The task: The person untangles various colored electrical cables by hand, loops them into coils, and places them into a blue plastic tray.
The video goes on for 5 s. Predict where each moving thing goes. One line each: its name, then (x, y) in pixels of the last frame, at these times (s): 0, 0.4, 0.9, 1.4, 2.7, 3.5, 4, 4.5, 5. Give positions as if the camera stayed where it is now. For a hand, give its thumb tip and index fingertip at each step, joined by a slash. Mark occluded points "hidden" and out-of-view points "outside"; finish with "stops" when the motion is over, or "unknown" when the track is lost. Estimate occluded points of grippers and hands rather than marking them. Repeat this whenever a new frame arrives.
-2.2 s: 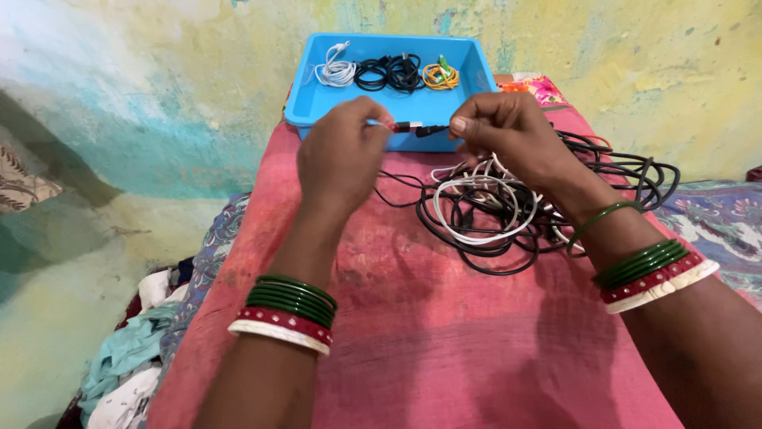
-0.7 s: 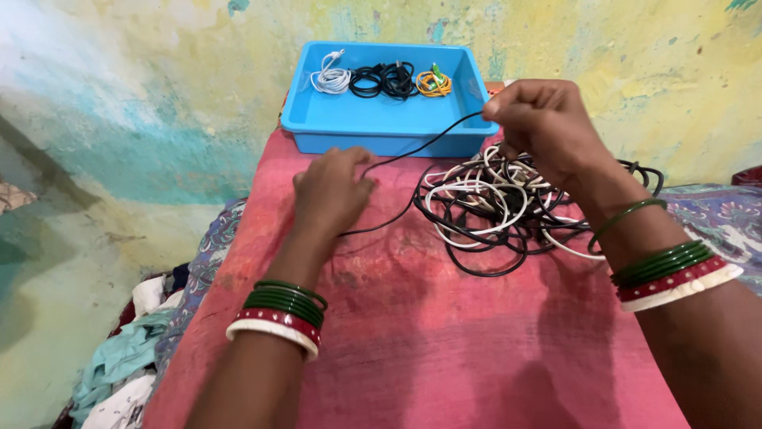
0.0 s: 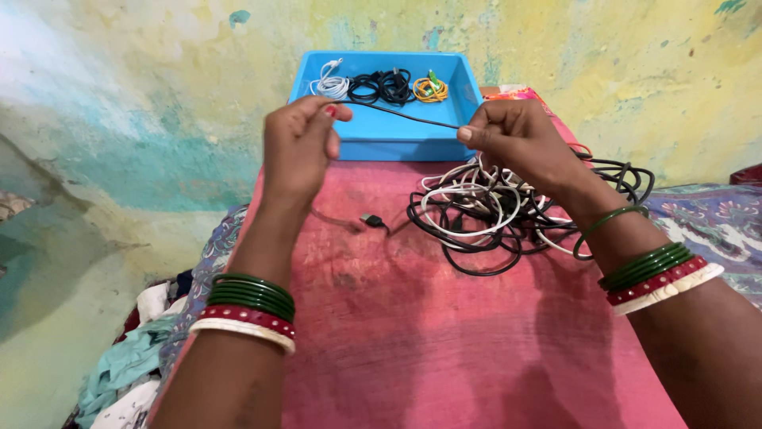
thin black USB cable: (387, 112) (358, 113) (330, 201) (390, 126) (406, 141) (405, 136) (412, 129) (335, 225) (353, 223)
left hand: (333, 106)/(350, 113) (313, 144)/(324, 140) (438, 150)/(438, 137) (322, 120)/(331, 120) (386, 144)/(373, 153) (392, 125)/(391, 138) (396, 130)/(407, 148) (423, 159)/(436, 162) (438, 166)/(443, 175)
right hand: (463, 133)/(474, 149) (493, 105)/(491, 116) (442, 138)/(450, 149) (486, 126)/(489, 150) (441, 144)/(449, 172) (425, 159)/(413, 177) (439, 134)/(425, 157) (467, 117)/(449, 114) (458, 115)/(455, 99)

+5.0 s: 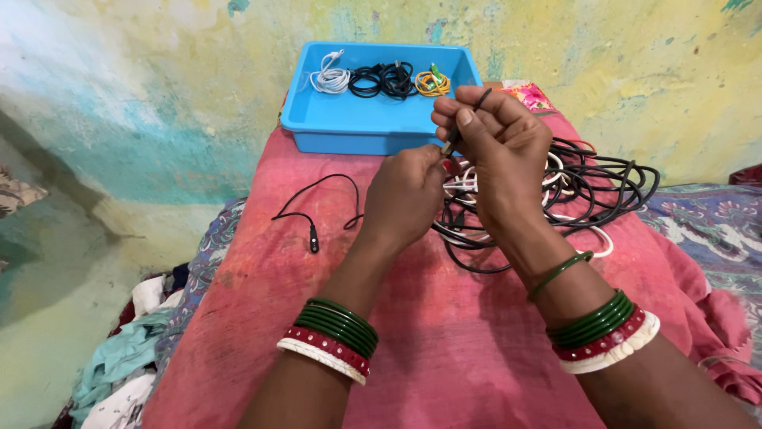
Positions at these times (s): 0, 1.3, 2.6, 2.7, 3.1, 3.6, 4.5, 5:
thin black USB cable: (355, 218) (382, 213) (437, 148) (437, 146) (455, 145) (463, 141) (454, 156) (427, 146)
left hand: (440, 161)/(445, 171) (406, 153)/(390, 168) (431, 134)/(424, 143) (430, 129)/(428, 135) (428, 147)/(443, 148) (450, 174)/(458, 180) (442, 181)/(440, 194) (425, 178)/(424, 189)
right hand: (463, 110)/(460, 94) (421, 163)/(414, 171) (454, 146)/(438, 169) (456, 143)/(437, 165) (471, 117)/(444, 121) (489, 97)/(466, 98) (453, 120)/(443, 121) (439, 173)/(431, 155)

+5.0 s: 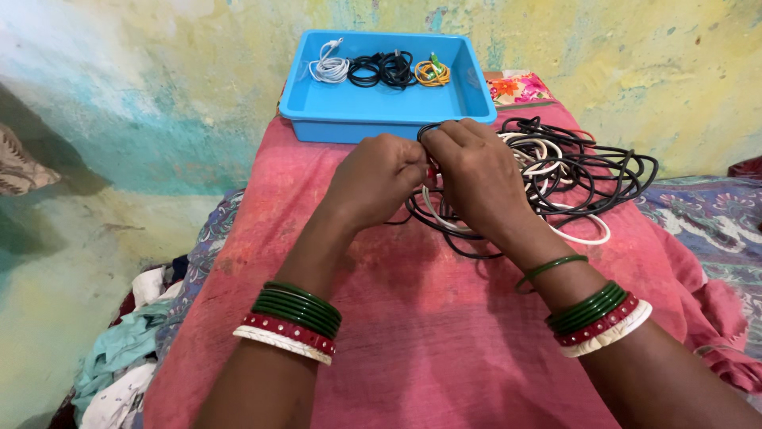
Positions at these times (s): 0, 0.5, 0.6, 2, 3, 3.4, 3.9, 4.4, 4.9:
thin black USB cable: (424, 135) (423, 145) (420, 147) (465, 132) (428, 138) (417, 146) (425, 152) (426, 154) (429, 160)
left hand: (422, 168)/(420, 179) (413, 147)/(407, 154) (409, 138)/(403, 147) (436, 161)/(441, 173) (427, 180)/(421, 193) (407, 159)/(396, 164) (395, 162)/(395, 150) (416, 157)/(423, 139) (427, 148)/(423, 164)
right hand: (435, 162)/(428, 144) (426, 152)/(422, 162) (425, 153)/(420, 169) (491, 95)/(463, 95) (425, 158)/(433, 154) (417, 163)/(418, 161) (424, 161)/(433, 174) (420, 165)/(427, 191) (437, 144)/(436, 177)

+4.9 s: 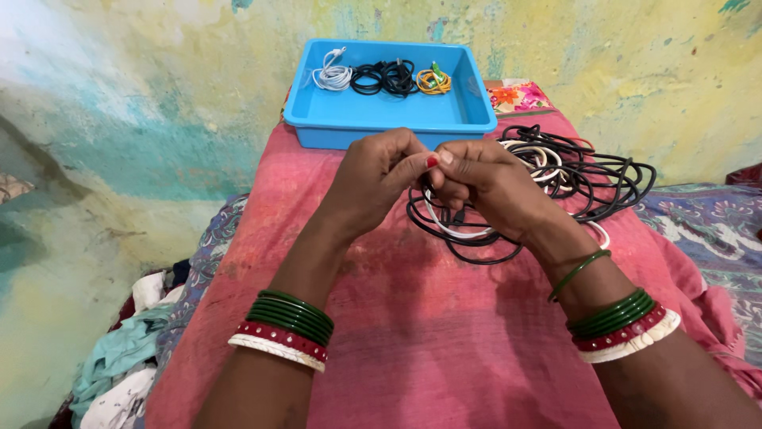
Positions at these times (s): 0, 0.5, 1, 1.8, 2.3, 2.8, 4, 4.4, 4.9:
thin black USB cable: (433, 167) (429, 166) (434, 169) (409, 117) (412, 121) (424, 155) (432, 170) (427, 172) (425, 178)
left hand: (432, 155)/(427, 170) (432, 150)/(411, 167) (429, 143)/(426, 172) (371, 92)/(389, 123) (377, 99)/(394, 130) (401, 135)/(409, 164) (418, 147)/(410, 170) (408, 148)/(414, 174) (400, 155)/(414, 183)
right hand: (442, 151)/(440, 183) (440, 137)/(434, 168) (437, 126)/(442, 129) (398, 186)/(394, 193) (452, 130)/(441, 147) (447, 140)/(451, 132) (429, 173)/(434, 170) (434, 175)/(430, 169) (408, 191)/(416, 167)

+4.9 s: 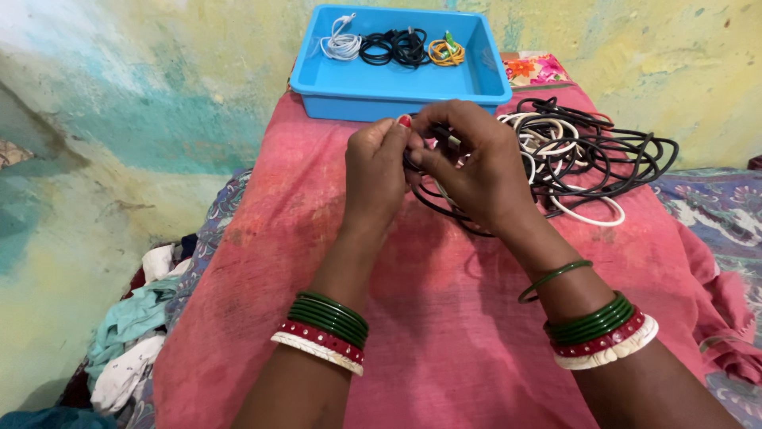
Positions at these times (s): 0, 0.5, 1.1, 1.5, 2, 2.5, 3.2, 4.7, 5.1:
thin black USB cable: (430, 142) (431, 140) (432, 138) (417, 146) (416, 145) (417, 134) (421, 107) (409, 89) (411, 73)
left hand: (405, 118)/(418, 148) (409, 121)/(410, 146) (409, 120)/(414, 147) (403, 125)/(414, 157) (398, 134)/(416, 158) (396, 127)/(412, 151) (406, 93)/(418, 113) (400, 77)/(391, 95) (399, 73)/(385, 79)
right hand: (412, 154)/(420, 128) (435, 155)/(438, 120) (440, 150)/(434, 114) (425, 149)/(423, 128) (432, 134)/(446, 126) (440, 122)/(451, 122) (440, 103)/(440, 105) (420, 97)/(417, 90) (420, 86)/(419, 80)

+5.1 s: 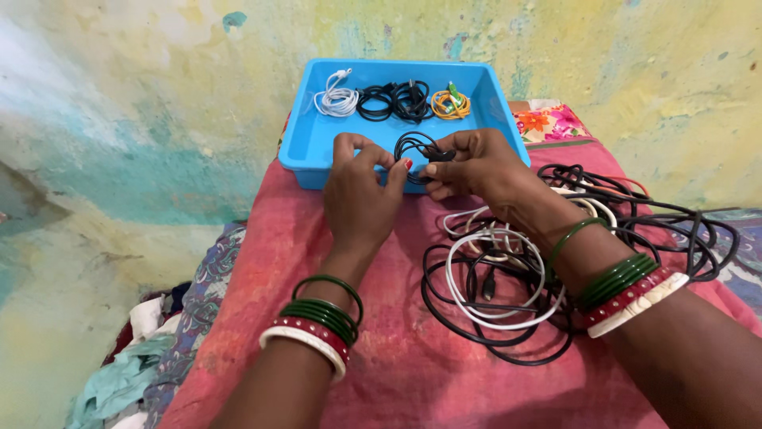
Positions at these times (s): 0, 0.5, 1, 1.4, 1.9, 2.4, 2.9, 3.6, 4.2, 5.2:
thin black USB cable: (418, 156) (424, 137) (417, 136) (420, 143) (418, 154) (409, 170) (366, 152) (344, 138) (339, 125) (349, 120)
left hand: (405, 161)/(388, 167) (394, 119)/(375, 138) (353, 123)/(345, 133) (347, 149)/(337, 173) (343, 141)/(340, 144) (343, 157)/(338, 171) (334, 136)/(328, 114) (305, 127)/(309, 102) (315, 123)/(323, 112) (334, 135)/(338, 134)
right hand: (429, 169)/(427, 159) (429, 143)/(434, 132) (423, 141)/(427, 133) (427, 142)/(429, 140) (428, 153)/(429, 152) (418, 169)/(419, 166) (376, 148)/(373, 144) (348, 139)/(351, 138) (347, 147)/(348, 140) (355, 133)/(357, 128)

